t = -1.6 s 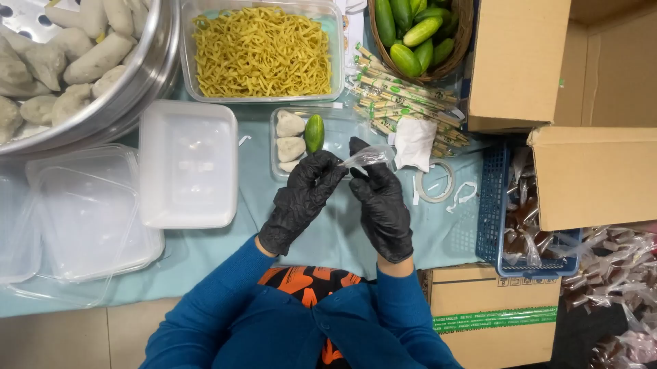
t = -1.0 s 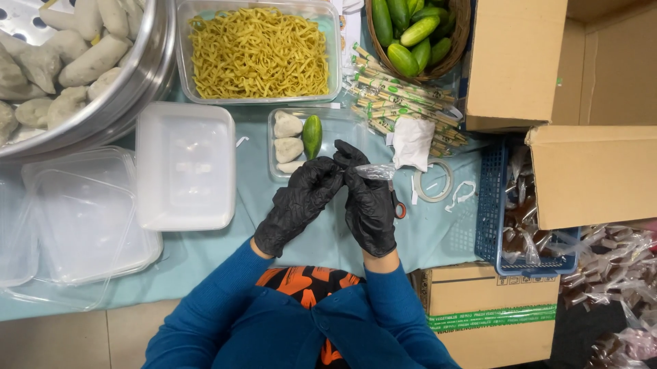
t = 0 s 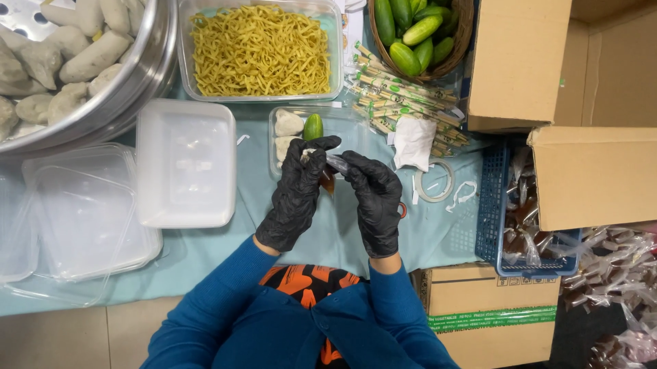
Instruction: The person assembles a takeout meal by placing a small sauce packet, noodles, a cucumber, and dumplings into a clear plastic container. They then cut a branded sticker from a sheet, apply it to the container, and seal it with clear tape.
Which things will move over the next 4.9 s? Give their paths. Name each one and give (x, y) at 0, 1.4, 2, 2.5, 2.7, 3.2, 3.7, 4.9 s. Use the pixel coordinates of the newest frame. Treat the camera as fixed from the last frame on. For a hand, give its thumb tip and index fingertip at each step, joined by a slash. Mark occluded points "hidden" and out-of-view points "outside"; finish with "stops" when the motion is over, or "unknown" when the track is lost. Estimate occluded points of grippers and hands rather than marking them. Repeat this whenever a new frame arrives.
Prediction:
small brown sauce packet: (330, 174) (317, 175) (319, 180) (320, 171) (320, 168) (348, 164) (344, 166) (336, 165)
left hand: (327, 147)/(333, 146) (292, 139)/(305, 128) (318, 142)/(326, 138) (294, 132)/(320, 128) (287, 135)/(313, 127) (318, 142)/(333, 135) (321, 156)/(319, 128) (333, 154)/(311, 110)
right hand: (347, 167)/(350, 157) (324, 181)/(336, 168) (330, 176)/(328, 169) (331, 186)/(342, 155) (314, 189)/(331, 160) (355, 166)/(358, 157) (360, 165)/(366, 166) (347, 161)/(348, 157)

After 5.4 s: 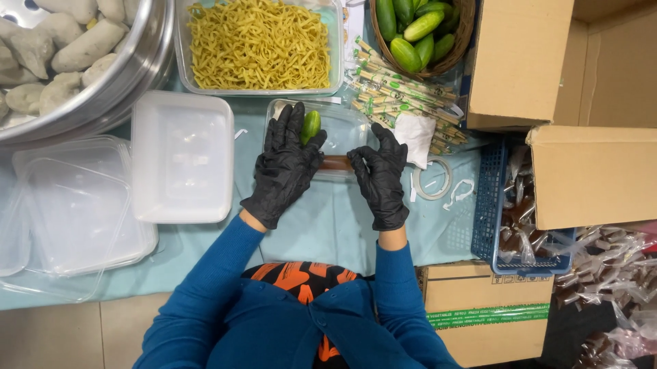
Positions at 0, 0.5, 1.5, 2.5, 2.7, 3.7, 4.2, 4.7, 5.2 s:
pinch of yellow noodles: hidden hidden (303, 50) (426, 69) (439, 119) (345, 135) (340, 133) stops
left hand: (333, 150)/(310, 108) (277, 135)/(261, 113) (267, 144)/(262, 117) (272, 144)/(272, 124) (270, 143)/(270, 124) (275, 138)/(268, 122) (274, 139)/(269, 123) (273, 139)/(270, 124) (292, 152)/(273, 129)
right hand: (353, 155)/(357, 154) (417, 130)/(442, 109) (312, 56)/(297, 37) (439, 76)/(441, 66) (462, 115)/(469, 102) (371, 130)/(371, 123) (360, 130)/(356, 123) (356, 141)/(353, 119) (364, 137)/(353, 134)

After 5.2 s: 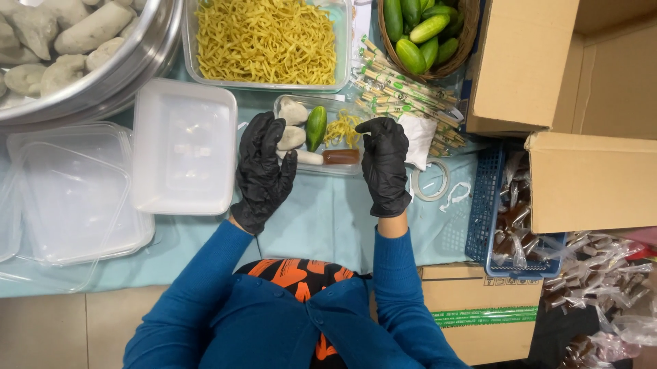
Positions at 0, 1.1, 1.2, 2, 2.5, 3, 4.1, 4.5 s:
pinch of yellow noodles: hidden hidden hidden (361, 24) (372, 116) (352, 122) hidden hidden
left hand: (296, 146)/(278, 121) (251, 28)/(254, 21) (259, 30)/(261, 21) (357, 20)/outside (372, 120)/(380, 113) (359, 129)/(357, 104) (358, 147)/(344, 108) (408, 202)/(404, 179)
right hand: (367, 134)/(357, 130) (375, 142)/(371, 139) (377, 144)/(373, 140) (378, 148)/(372, 146) (383, 148)/(382, 144) (374, 146)/(370, 139) (349, 148)/(353, 128) (361, 126)/(392, 108)

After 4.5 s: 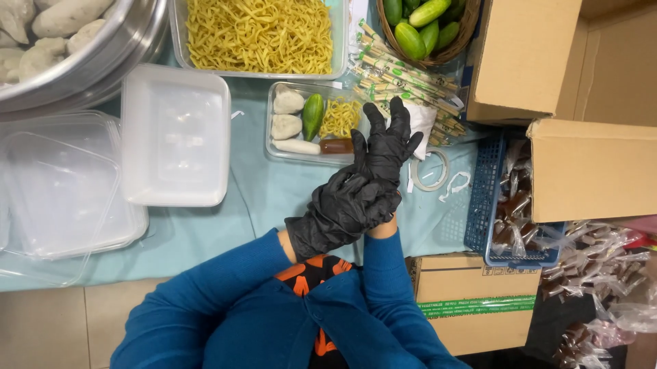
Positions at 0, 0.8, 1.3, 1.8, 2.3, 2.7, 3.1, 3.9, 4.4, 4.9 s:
left hand: (408, 197)/(404, 173) (358, 184)/(342, 159) (362, 192)/(342, 162) (385, 184)/(370, 145) (343, 119)/(333, 79) (360, 144)/(354, 99) (365, 162)/(376, 96) (343, 111)/(338, 70) (313, 27)/outside (350, 101)/(356, 55)
right hand: (361, 120)/(393, 101) (356, 139)/(369, 101) (357, 133)/(384, 95) (359, 129)/(362, 114) (327, 159)/(336, 136) (321, 168)/(320, 164) (346, 204)/(359, 183) (322, 176)/(329, 165) (356, 151)/(356, 145) (361, 105)/(358, 102)

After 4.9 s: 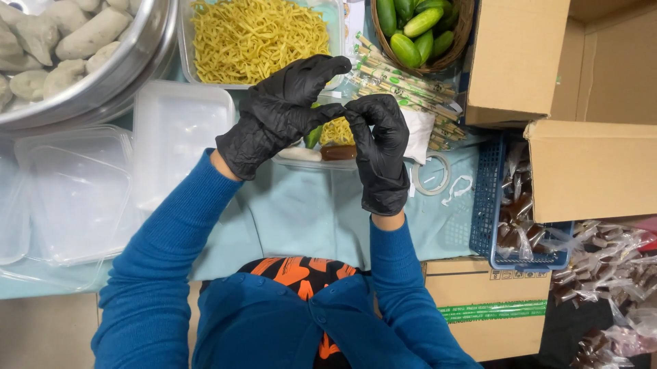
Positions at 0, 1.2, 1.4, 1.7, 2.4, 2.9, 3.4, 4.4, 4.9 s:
pinch of yellow noodles: hidden hidden hidden hidden (309, 20) (439, 43) (355, 117) hidden hidden
left hand: (342, 107)/(347, 64) (339, 101)/(351, 69) (296, 63)/(304, 25) (254, 50)/(249, 9) (270, 145)/(281, 122) (272, 147)/(280, 125) (283, 145)/(265, 122) stops
right hand: (354, 110)/(350, 108) (341, 110)/(340, 100) (340, 102)/(333, 91) (308, 62)/(307, 32) (324, 13)/(321, 10) (440, 44)/(449, 31) (370, 117)/(375, 108) (345, 135)/(331, 127) (343, 142)/(338, 135)

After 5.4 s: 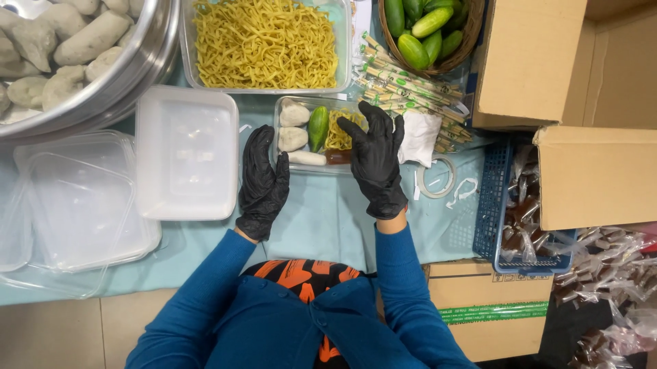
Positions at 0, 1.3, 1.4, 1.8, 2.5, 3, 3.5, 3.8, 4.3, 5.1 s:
right hand: (358, 136)/(342, 120) (370, 138)/(376, 118) (371, 137)/(379, 119) (367, 136)/(370, 124) (377, 152)/(358, 135) (365, 148)/(352, 130) (362, 152)/(355, 131) (373, 151)/(364, 129) (369, 143)/(384, 117) (375, 138)/(392, 116)

